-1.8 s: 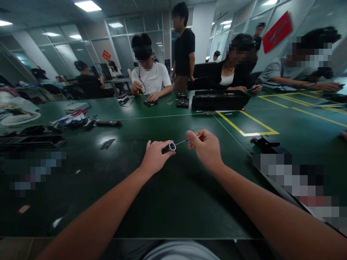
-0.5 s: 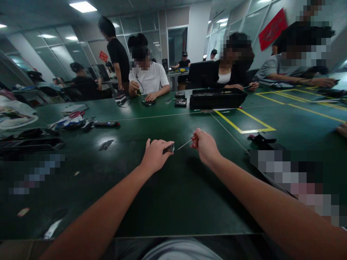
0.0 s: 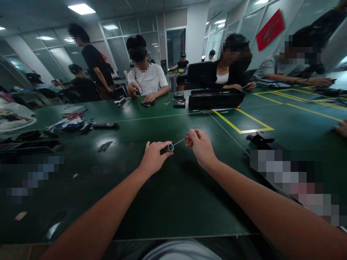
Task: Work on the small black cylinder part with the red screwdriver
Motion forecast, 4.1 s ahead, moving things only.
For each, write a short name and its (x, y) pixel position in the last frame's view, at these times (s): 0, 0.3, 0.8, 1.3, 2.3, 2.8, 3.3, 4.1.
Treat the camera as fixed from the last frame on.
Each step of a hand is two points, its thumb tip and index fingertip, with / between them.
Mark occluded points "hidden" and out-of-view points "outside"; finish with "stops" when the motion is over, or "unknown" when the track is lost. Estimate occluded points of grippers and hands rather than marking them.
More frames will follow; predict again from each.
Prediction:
red screwdriver: (187, 138) (185, 138) (182, 141) (184, 141) (187, 138) (188, 138) (189, 134) (193, 131)
left hand: (171, 153)/(173, 143) (171, 152)/(171, 143) (170, 151)/(171, 143) (169, 151)/(170, 143) (171, 152)/(172, 142) (171, 152)/(172, 143) (170, 149)/(168, 141) (187, 152)/(186, 146)
right hand: (189, 129)/(186, 134) (184, 131)/(187, 138) (183, 135)/(180, 139) (187, 134)/(185, 131) (192, 129)/(189, 134) (191, 129)/(189, 134) (194, 128)/(192, 131) (199, 126)/(196, 128)

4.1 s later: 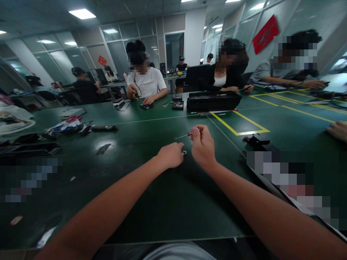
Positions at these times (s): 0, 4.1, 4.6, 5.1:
right hand: (195, 128)/(192, 131) (188, 132)/(185, 134) (188, 132)/(185, 135) (185, 132)/(183, 135)

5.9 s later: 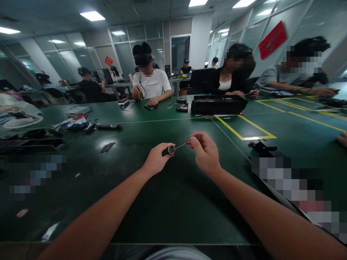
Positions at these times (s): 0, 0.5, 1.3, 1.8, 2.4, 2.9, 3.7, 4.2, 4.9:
right hand: (191, 138)/(189, 139) (183, 141)/(190, 147) (185, 141)/(181, 139) (188, 138)/(184, 140) (197, 132)/(194, 136) (186, 136)/(194, 145) (187, 140)/(184, 138) (187, 139)/(184, 138) (197, 130)/(195, 138)

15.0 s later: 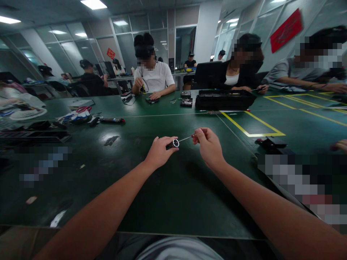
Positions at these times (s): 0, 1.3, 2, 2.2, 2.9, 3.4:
black cylinder with silver rim: (173, 144) (173, 145) (174, 146) (173, 145) (172, 143) (177, 159)
left hand: (177, 148)/(178, 138) (176, 149)/(178, 139) (178, 150)/(179, 140) (177, 149)/(179, 139) (176, 149)/(177, 141) (184, 167)/(184, 157)

